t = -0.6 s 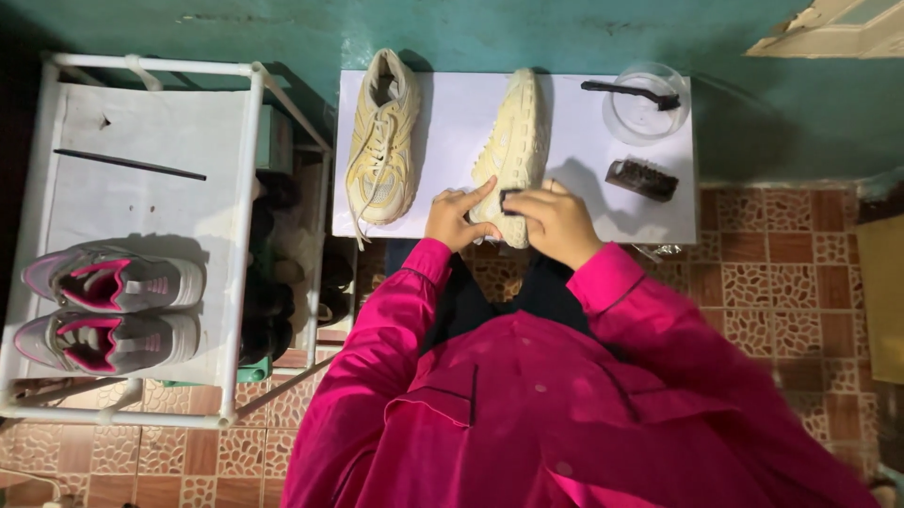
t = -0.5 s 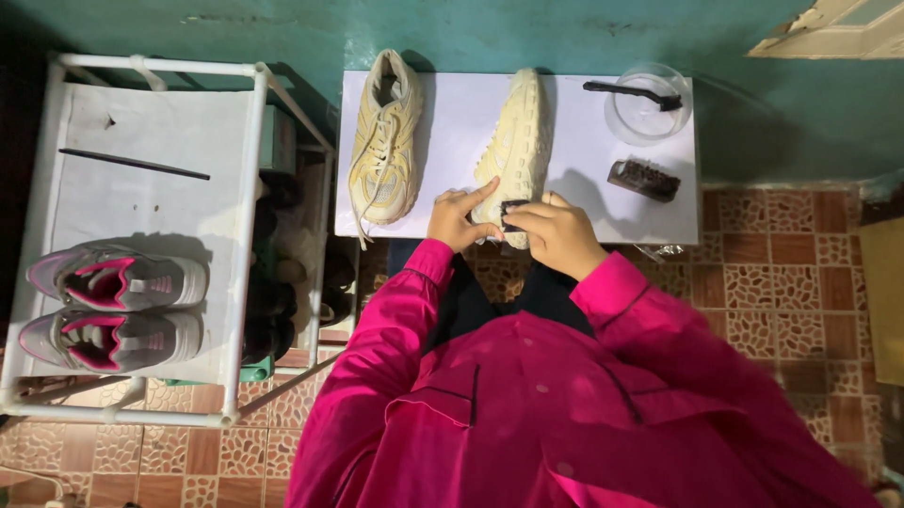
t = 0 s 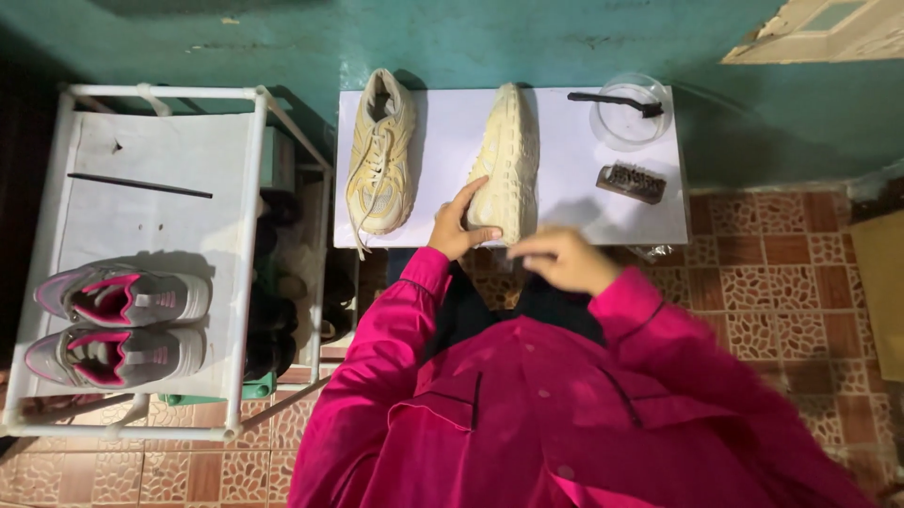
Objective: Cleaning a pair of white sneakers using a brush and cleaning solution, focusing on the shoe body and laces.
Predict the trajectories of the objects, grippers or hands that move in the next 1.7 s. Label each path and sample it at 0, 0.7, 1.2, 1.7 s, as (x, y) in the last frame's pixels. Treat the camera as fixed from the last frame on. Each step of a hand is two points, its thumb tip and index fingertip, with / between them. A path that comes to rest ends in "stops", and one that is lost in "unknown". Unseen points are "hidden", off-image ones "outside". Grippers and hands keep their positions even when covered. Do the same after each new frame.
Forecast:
dark cleaning cloth: (513, 260) (499, 199) (519, 232) (580, 231)
left hand: (506, 236)/(489, 175) (514, 251)/(469, 170) stops
right hand: (526, 261)/(509, 254) (516, 203)/(497, 206) (530, 244)/(507, 246) (593, 213)/(578, 207)

